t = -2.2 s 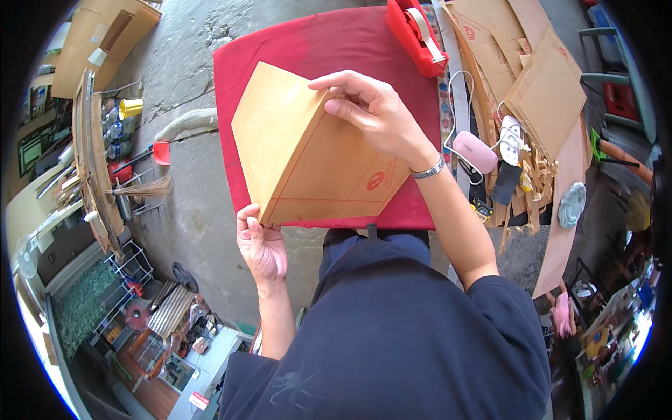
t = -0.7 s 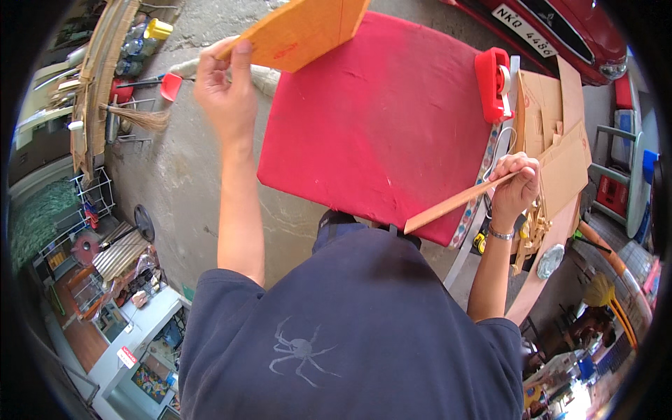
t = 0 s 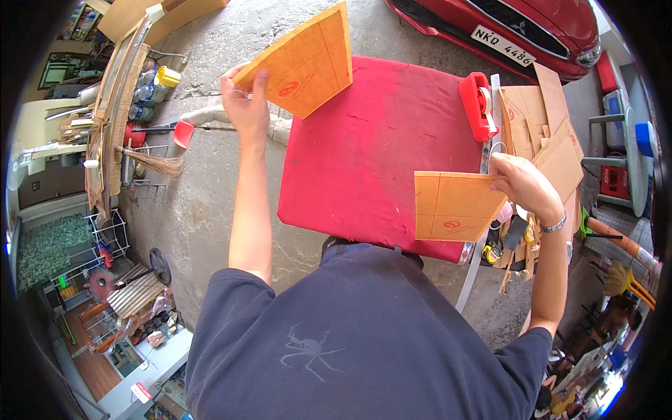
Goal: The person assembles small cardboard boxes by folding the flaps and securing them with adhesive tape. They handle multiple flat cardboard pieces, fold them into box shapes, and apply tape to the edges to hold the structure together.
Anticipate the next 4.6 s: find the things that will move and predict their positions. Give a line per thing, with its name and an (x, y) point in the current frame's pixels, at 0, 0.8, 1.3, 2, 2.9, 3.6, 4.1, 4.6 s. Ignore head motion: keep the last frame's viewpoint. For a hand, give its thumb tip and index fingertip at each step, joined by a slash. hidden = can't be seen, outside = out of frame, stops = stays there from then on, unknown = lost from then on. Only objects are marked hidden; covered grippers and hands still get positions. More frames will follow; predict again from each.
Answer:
long brown cardboard panel: (306, 63) (304, 61) (244, 91) (245, 166) (371, 160) (393, 141) (395, 134) (401, 133)
shorter cardboard panel with red print: (456, 205) (451, 208) (432, 208) (422, 200) (425, 242) (429, 207) (437, 180) (439, 172)
left hand: (262, 68)/(253, 68) (266, 63)/(259, 56) (183, 102)/(173, 95) (206, 190)/(193, 184) (343, 204)/(333, 190) (357, 183)/(366, 167) (364, 183)/(363, 166) (356, 179)/(362, 169)
right hand: (493, 185)/(499, 173) (473, 188)/(477, 183) (483, 224)/(482, 219) (455, 195)/(457, 193) (468, 265)/(467, 259) (444, 165)/(446, 163) (451, 139)/(450, 131) (451, 134)/(450, 115)

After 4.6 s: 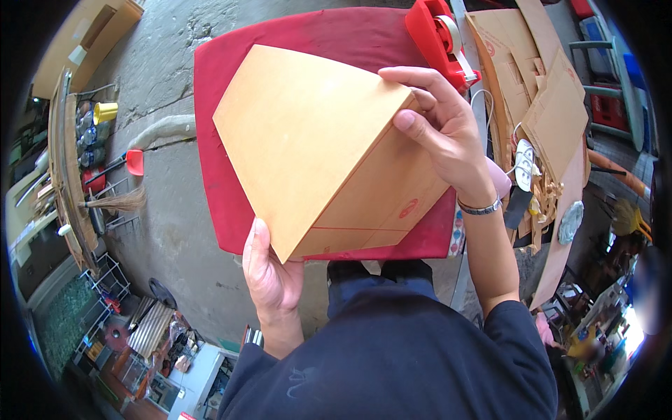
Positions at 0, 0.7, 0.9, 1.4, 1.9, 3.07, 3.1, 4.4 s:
long brown cardboard panel: (299, 136) (300, 144) (295, 144) (298, 144) (302, 139) (293, 146) (292, 149) (302, 130)
shorter cardboard panel with red print: (380, 194) (375, 200) (372, 198) (375, 202) (377, 199) (374, 205) (374, 207) (388, 191)
left hand: (254, 230)/(270, 199) (274, 233)/(287, 201) (275, 231)/(290, 201) (274, 230)/(287, 202) (268, 232)/(282, 203) (277, 231)/(292, 204) (277, 232)/(293, 205) (263, 235)/(276, 208)
right hand: (392, 114)/(385, 76) (404, 116)/(393, 73) (404, 113)/(395, 70) (401, 113)/(392, 71) (395, 116)/(390, 76) (413, 104)/(402, 76) (413, 104)/(402, 76) (395, 111)/(390, 86)

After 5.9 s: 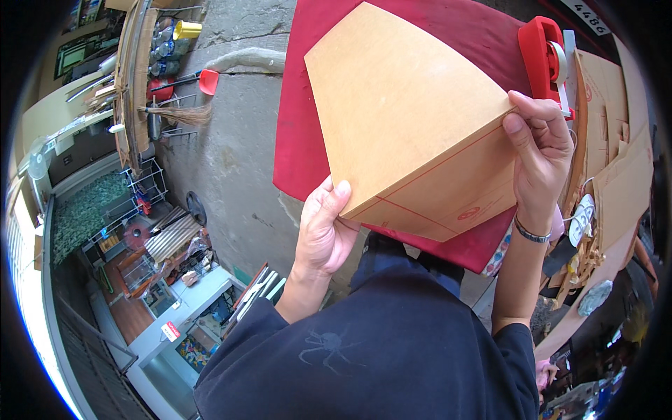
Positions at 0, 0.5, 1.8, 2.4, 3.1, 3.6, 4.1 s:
long brown cardboard panel: (397, 105) (405, 94) (407, 81) (381, 78) (280, 73) (311, 120) (288, 147)
shorter cardboard panel with red print: (454, 189) (454, 183) (457, 189) (455, 190) (449, 162) (449, 157) (255, 318)
left hand: (336, 184)/(358, 161) (327, 187)/(346, 163) (331, 188)/(349, 167) (330, 183)/(353, 162) (250, 159)/(258, 129) (271, 181)/(280, 160) (243, 172)/(247, 148)
right hand: (508, 119)/(515, 98) (496, 121)/(503, 101) (488, 126)/(494, 108) (481, 131)/(488, 118) (490, 85)/(482, 76) (516, 91)/(514, 84) outside

